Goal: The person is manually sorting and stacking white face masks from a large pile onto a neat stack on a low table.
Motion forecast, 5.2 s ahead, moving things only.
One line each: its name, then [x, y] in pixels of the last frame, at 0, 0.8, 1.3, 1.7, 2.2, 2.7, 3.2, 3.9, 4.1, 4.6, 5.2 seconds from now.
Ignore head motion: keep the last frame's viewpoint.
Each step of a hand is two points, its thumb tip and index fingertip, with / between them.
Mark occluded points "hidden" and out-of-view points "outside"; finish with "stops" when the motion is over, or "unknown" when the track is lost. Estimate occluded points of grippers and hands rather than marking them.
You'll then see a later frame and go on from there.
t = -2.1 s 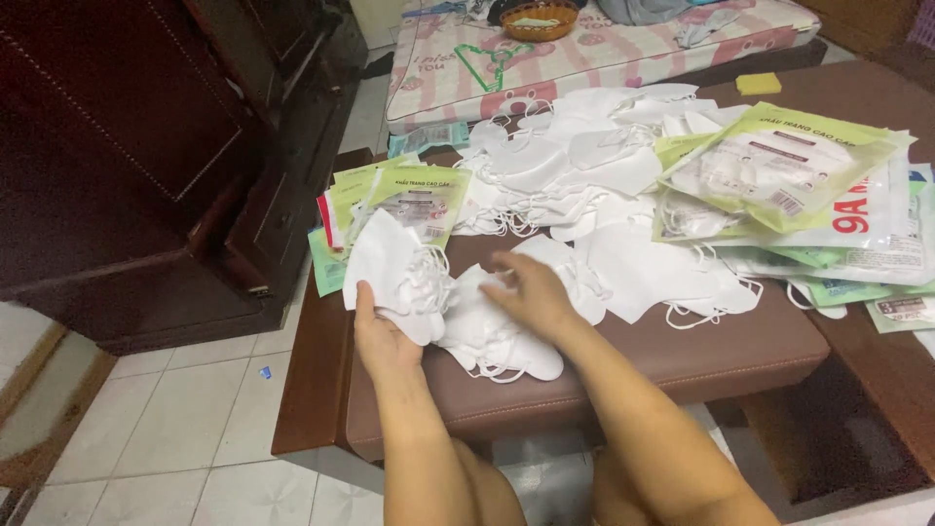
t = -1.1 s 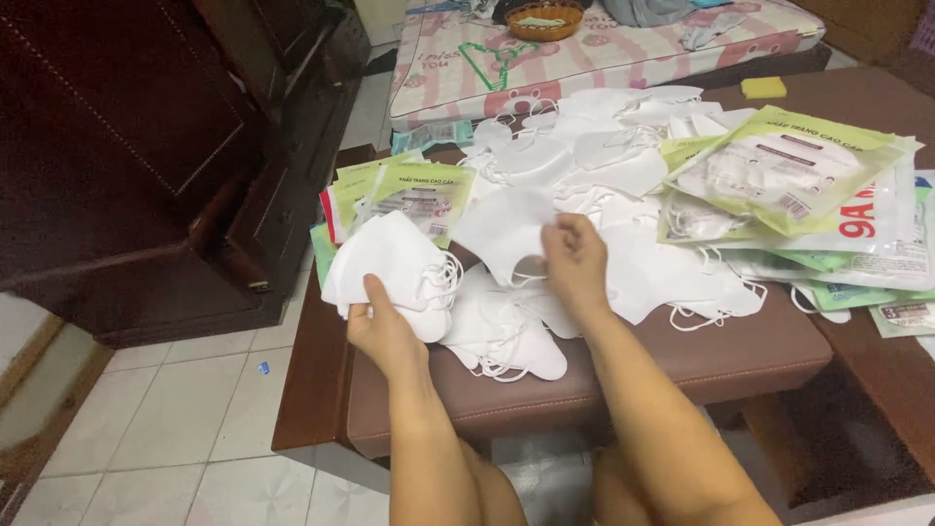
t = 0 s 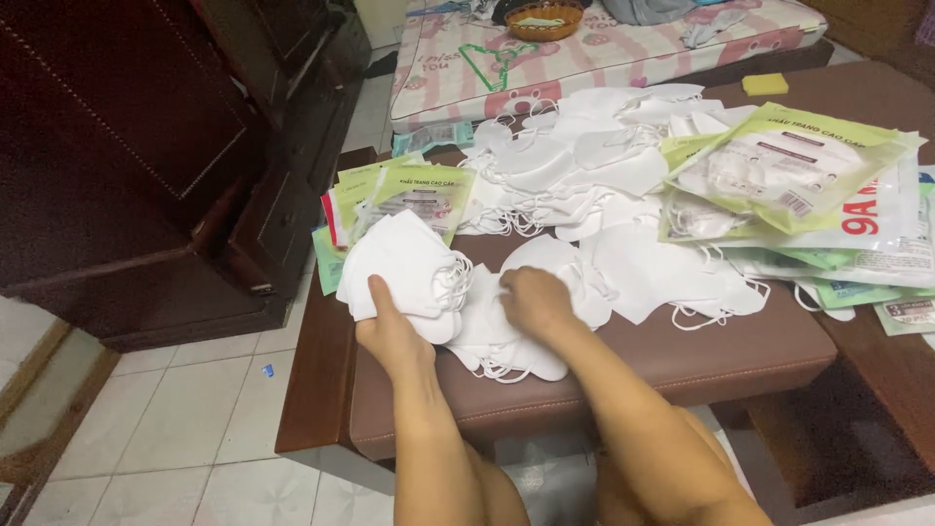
stack of white face masks: [405, 273] [412, 276] [403, 277] [451, 295] [413, 281] [397, 276] [457, 300] [407, 278] [400, 279] [436, 292] [411, 280]
white face mask: [491, 314] [501, 313] [517, 278] [493, 279] [413, 271] hidden hidden hidden hidden hidden hidden
white face mask: hidden hidden hidden hidden [499, 320] [486, 308] [463, 283] [407, 271] hidden hidden hidden
white face mask: hidden hidden hidden hidden hidden hidden hidden [488, 321] [491, 316] [481, 274] [411, 271]
left hand: [373, 273]/[373, 275] [379, 271]/[376, 276] [382, 272]/[375, 274] [446, 280]/[438, 276] [377, 276]/[378, 276] [360, 277]/[364, 278] [400, 262]/[421, 268] [373, 275]/[376, 276] [366, 277]/[369, 278] [407, 263]/[405, 272] [379, 275]/[376, 279]
right hand: [507, 298]/[505, 285] [524, 309]/[525, 274] [534, 255]/[536, 244] [512, 256]/[523, 214] [506, 262]/[510, 244] [499, 287]/[503, 266] [493, 275]/[501, 250] [500, 304]/[502, 273] [510, 289]/[510, 274] [525, 243]/[526, 239] [490, 312]/[498, 277]

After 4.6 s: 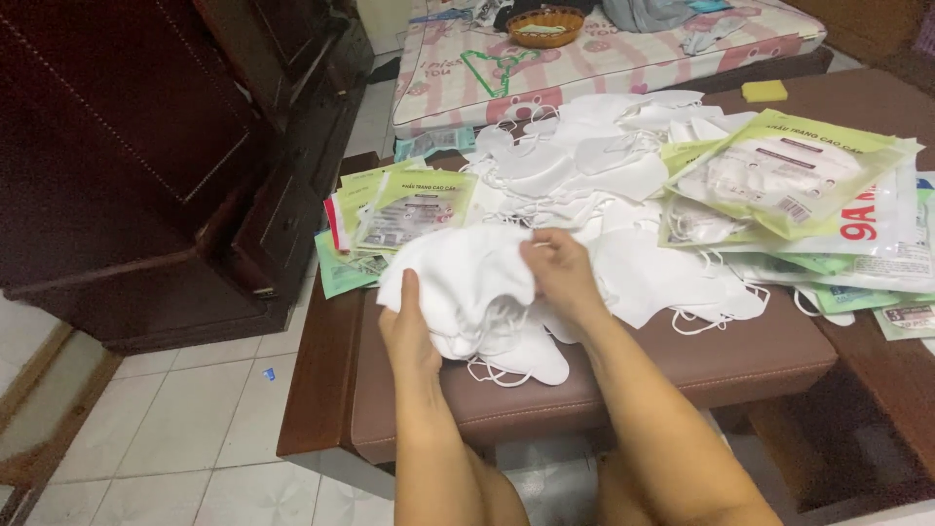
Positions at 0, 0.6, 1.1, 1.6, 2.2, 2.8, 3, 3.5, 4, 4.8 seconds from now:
stack of white face masks: [438, 294] [413, 282] [407, 281] [407, 283] [442, 279] [405, 282] [470, 309] [433, 290] [403, 280] [389, 284]
white face mask: [484, 276] [413, 273] hidden hidden hidden hidden hidden hidden hidden hidden
white face mask: hidden [490, 325] [499, 313] [514, 296] [444, 270] hidden hidden hidden hidden hidden
white face mask: hidden hidden hidden hidden [517, 340] [525, 301] [514, 327] [439, 281] hidden hidden
white face mask: hidden hidden hidden hidden hidden hidden hidden hidden [485, 329] [496, 229]
left hand: [410, 265]/[407, 274] [382, 277]/[379, 281] [374, 277]/[373, 279] [383, 276]/[375, 279] [412, 271]/[416, 272] [388, 276]/[382, 281] [473, 285]/[466, 292] [412, 282]/[393, 276] [370, 276]/[376, 279] [359, 276]/[355, 287]
right hand: [527, 245]/[528, 241] [492, 314]/[500, 279] [518, 288]/[517, 261] [531, 254]/[535, 233] [485, 304]/[511, 246] [528, 257]/[532, 253] [499, 294]/[507, 283] [533, 233]/[528, 224] [478, 309]/[487, 258] [521, 236]/[527, 227]

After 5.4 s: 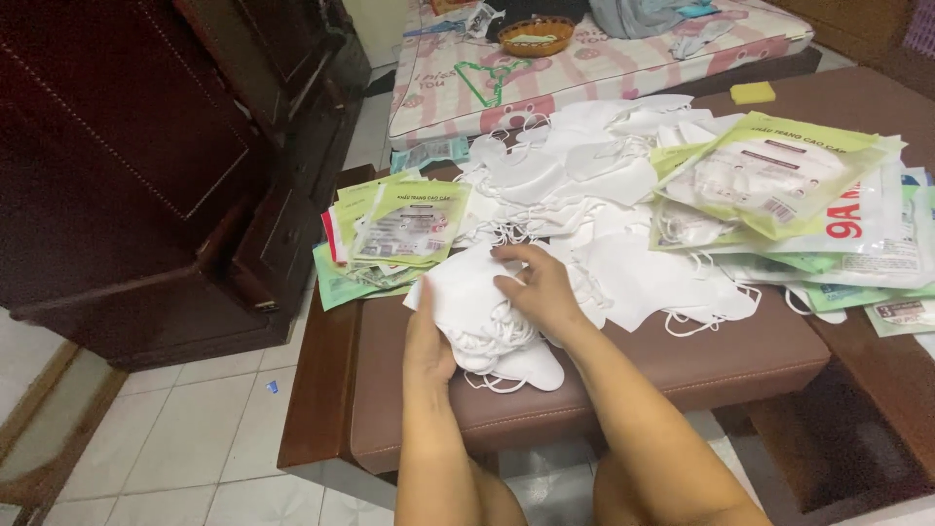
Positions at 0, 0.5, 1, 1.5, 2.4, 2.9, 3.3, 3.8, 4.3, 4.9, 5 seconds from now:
stack of white face masks: [470, 307] [479, 305] [478, 300] [458, 294] [440, 292] [462, 296] [466, 299] [474, 309] stops
white face mask: hidden [547, 285] [545, 220] [457, 276] [439, 277] hidden hidden hidden hidden hidden hidden
white face mask: hidden hidden hidden hidden [541, 294] [546, 290] [543, 227] [480, 269] [488, 276] hidden hidden
left hand: [426, 276]/[441, 284] [468, 288]/[454, 291] [472, 284]/[427, 285] [446, 287]/[443, 291] [426, 285]/[376, 285] [438, 293]/[420, 265] [444, 304]/[455, 287] [440, 280]/[459, 274] [440, 283]/[455, 281] [439, 282]/[450, 281] [433, 283]/[445, 280]
right hand: [497, 283]/[494, 254] [550, 293]/[544, 268] [562, 234]/[566, 223] [467, 310]/[471, 309] [537, 298]/[542, 265] [563, 294]/[551, 277] [581, 236]/[578, 223] [491, 297]/[487, 288] [487, 319]/[482, 298] [515, 269]/[547, 214] [520, 269]/[537, 231]

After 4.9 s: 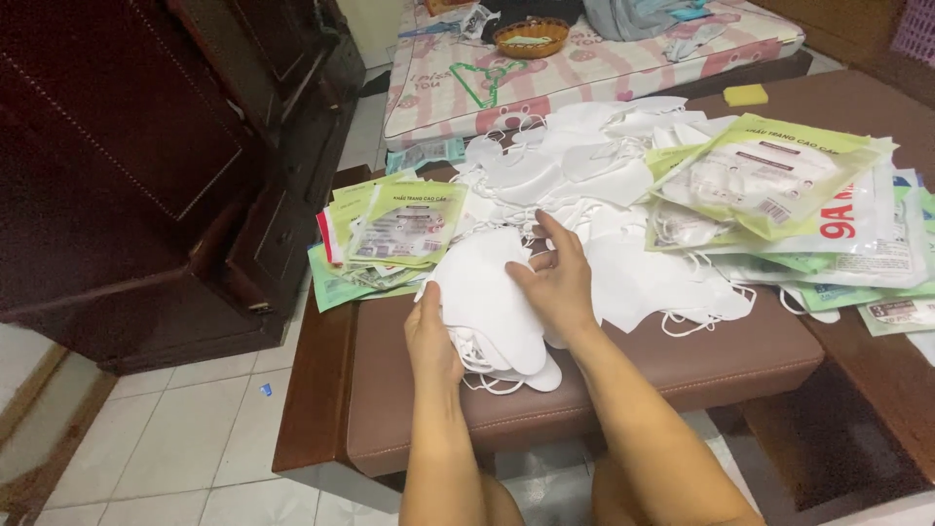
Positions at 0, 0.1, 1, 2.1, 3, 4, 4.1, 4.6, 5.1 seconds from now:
stack of white face masks: [470, 308] [469, 309] [451, 305] [402, 294] [404, 294] [395, 294] [389, 295] [438, 306] [451, 312]
white face mask: [489, 297] [485, 297] [463, 301] [397, 291] hidden hidden hidden hidden hidden
white face mask: hidden hidden hidden [551, 289] [501, 306] [505, 300] [512, 300] [481, 276] [461, 303]
left hand: [433, 283]/[443, 282] [427, 283]/[439, 280] [407, 284]/[417, 282] [366, 286]/[372, 291] [367, 287]/[374, 291] [361, 293]/[363, 293] [355, 295]/[355, 295] [420, 286]/[414, 287] [428, 284]/[421, 292]
right hand: [508, 269]/[539, 214] [513, 269]/[530, 231] [497, 286]/[499, 280] [592, 217]/[591, 214] [518, 293]/[509, 274] [541, 289]/[550, 268] [545, 274]/[547, 267] [522, 260]/[519, 265] [513, 272]/[519, 271]

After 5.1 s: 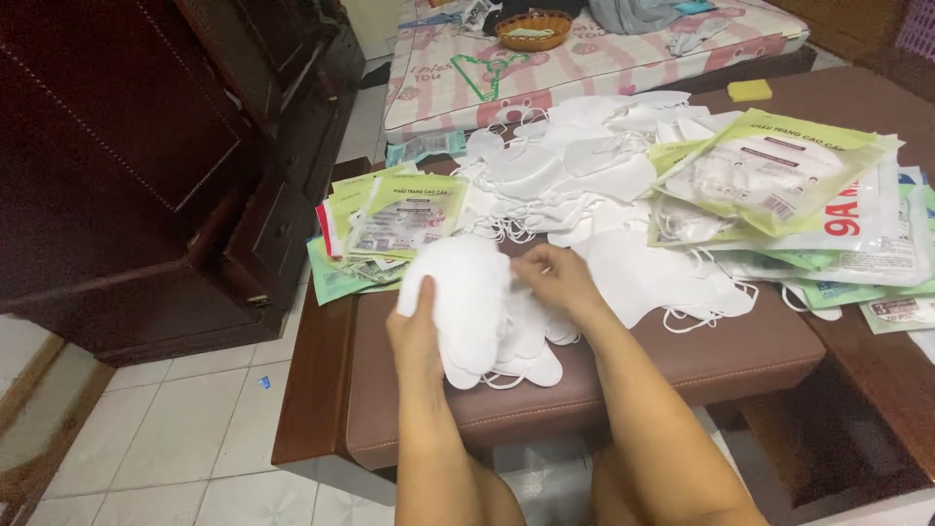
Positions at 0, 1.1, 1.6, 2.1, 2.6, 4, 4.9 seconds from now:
stack of white face masks: [451, 308] [455, 307] [435, 296] [415, 295] [427, 302] [439, 299] [467, 295]
white face mask: [526, 321] [493, 285] [438, 289] hidden hidden hidden hidden
white face mask: hidden hidden [508, 308] [499, 300] [484, 265] hidden hidden
left hand: [429, 280]/[421, 288] [427, 276]/[424, 282] [412, 275]/[399, 282] [382, 281]/[386, 286] [401, 276]/[398, 285] [438, 283]/[409, 288] [463, 281]/[449, 291]
right hand: [514, 269]/[520, 268] [513, 258]/[521, 234] [518, 255]/[526, 236] [517, 293]/[528, 258] [517, 254]/[520, 250] [505, 262]/[505, 248] [489, 266]/[502, 256]

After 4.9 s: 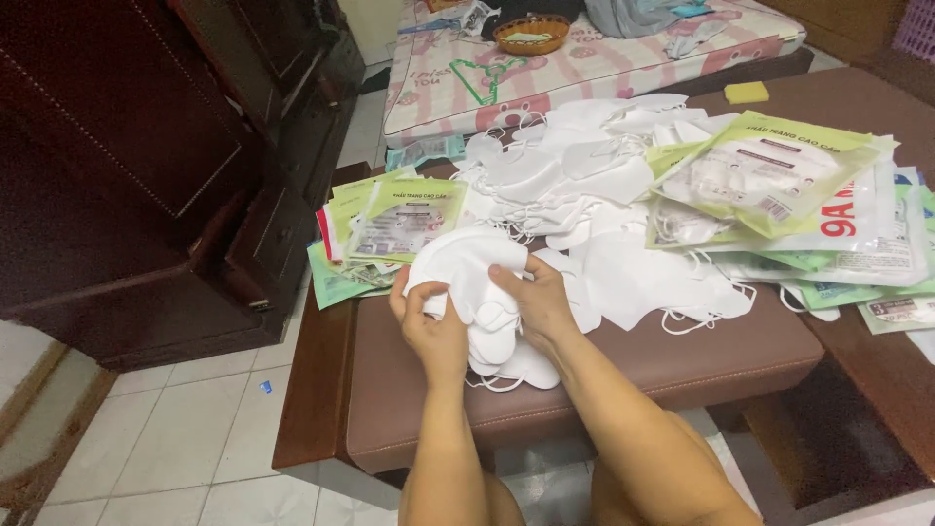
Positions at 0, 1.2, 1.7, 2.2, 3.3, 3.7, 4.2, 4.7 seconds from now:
stack of white face masks: [466, 297] [464, 302] [402, 291] [407, 291] [436, 292] [404, 288] [407, 289] [445, 296]
white face mask: [467, 273] [467, 286] [401, 280] hidden hidden hidden hidden hidden
white face mask: hidden hidden [488, 317] [490, 305] [448, 288] [405, 282] hidden hidden
white face mask: hidden hidden hidden hidden hidden [491, 313] [505, 253] [454, 280]
left hand: [462, 283]/[448, 292] [426, 277]/[432, 278] [372, 291]/[373, 289] [381, 286]/[379, 287] [416, 281]/[410, 281] [369, 287]/[372, 287] [375, 283]/[375, 285] [428, 275]/[424, 278]
right hand: [488, 268]/[501, 257] [482, 282]/[491, 272] [482, 305]/[491, 268] [500, 282]/[502, 271] [492, 270]/[501, 239] [500, 306]/[505, 266] [535, 248]/[537, 241] [480, 277]/[480, 255]

